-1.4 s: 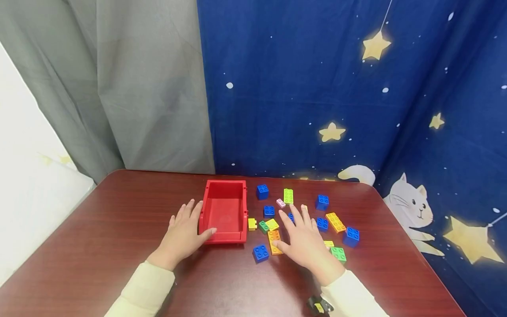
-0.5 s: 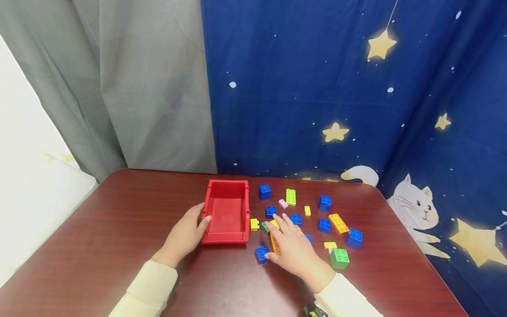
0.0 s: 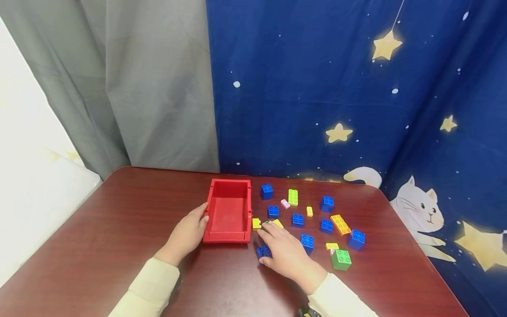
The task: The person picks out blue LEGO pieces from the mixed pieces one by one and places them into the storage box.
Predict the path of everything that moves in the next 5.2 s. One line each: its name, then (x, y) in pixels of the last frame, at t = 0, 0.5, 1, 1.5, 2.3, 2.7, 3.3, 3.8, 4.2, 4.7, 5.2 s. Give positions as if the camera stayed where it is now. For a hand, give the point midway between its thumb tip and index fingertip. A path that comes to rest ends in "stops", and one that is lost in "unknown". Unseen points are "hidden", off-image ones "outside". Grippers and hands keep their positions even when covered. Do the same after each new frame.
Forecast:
blue square LEGO brick: (264, 254) (264, 254) (262, 254) (260, 252) (246, 237) (233, 229) (224, 218) (220, 216) (219, 218) (215, 224) (213, 225)
right hand: (254, 246) (255, 253) (255, 256) (252, 255) (237, 239) (224, 231) (214, 219) (211, 218) (209, 222) (208, 229) (208, 230)

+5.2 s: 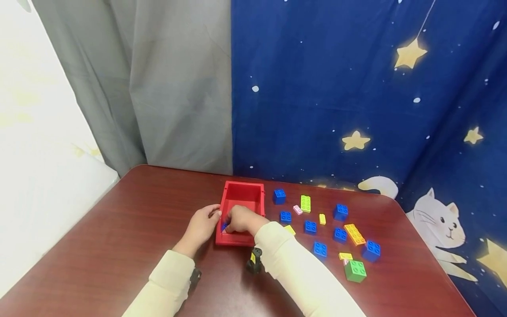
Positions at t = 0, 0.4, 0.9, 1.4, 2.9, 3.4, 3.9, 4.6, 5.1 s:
right hand: (221, 232) (221, 233) (221, 232) (222, 233) (234, 224) (255, 226) (270, 230) (285, 234) (294, 238)

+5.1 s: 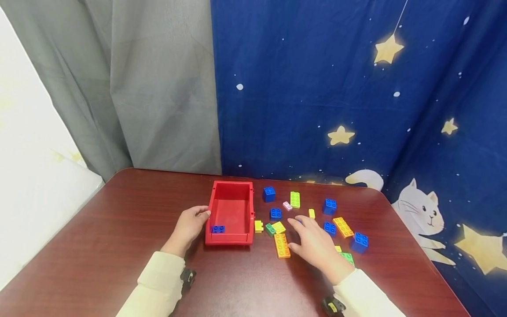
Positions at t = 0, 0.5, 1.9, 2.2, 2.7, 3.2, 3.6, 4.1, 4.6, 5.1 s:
tall blue square LEGO brick: (309, 246) (309, 246) (308, 246) (308, 246) (307, 242) (305, 236) (302, 231) (296, 226) (288, 225) (281, 223)
right hand: (284, 234) (292, 243) (301, 246) (301, 246) (300, 243) (297, 237) (296, 232) (290, 227) (283, 226) (277, 225)

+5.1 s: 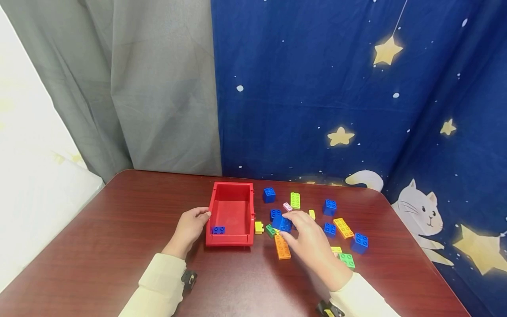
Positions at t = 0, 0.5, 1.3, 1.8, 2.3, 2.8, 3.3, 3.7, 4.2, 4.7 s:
tall blue square LEGO brick: (282, 224) (271, 224) (256, 224) (245, 224) (236, 223) (231, 220) (227, 218) (225, 217) (223, 218) (220, 220)
right hand: (278, 226) (266, 226) (250, 226) (239, 226) (230, 224) (225, 222) (220, 219) (218, 218) (215, 220) (213, 221)

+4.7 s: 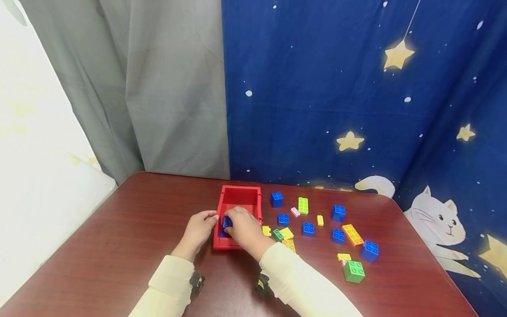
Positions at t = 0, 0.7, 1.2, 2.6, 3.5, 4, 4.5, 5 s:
right hand: (220, 224) (219, 224) (218, 225) (217, 224) (221, 215) (224, 217) (234, 223) (254, 219)

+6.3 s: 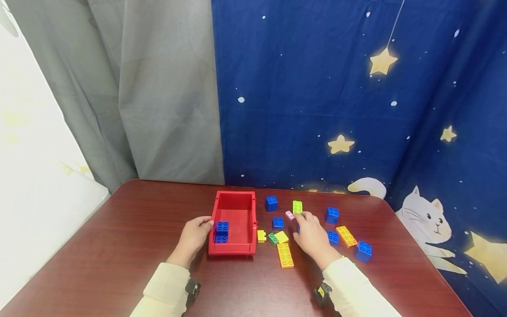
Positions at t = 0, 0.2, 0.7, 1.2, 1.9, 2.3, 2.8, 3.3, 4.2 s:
blue square LEGO brick: (300, 231) (300, 231) (300, 231) (300, 232) (299, 231) (300, 231) (300, 231) (300, 230) (289, 222)

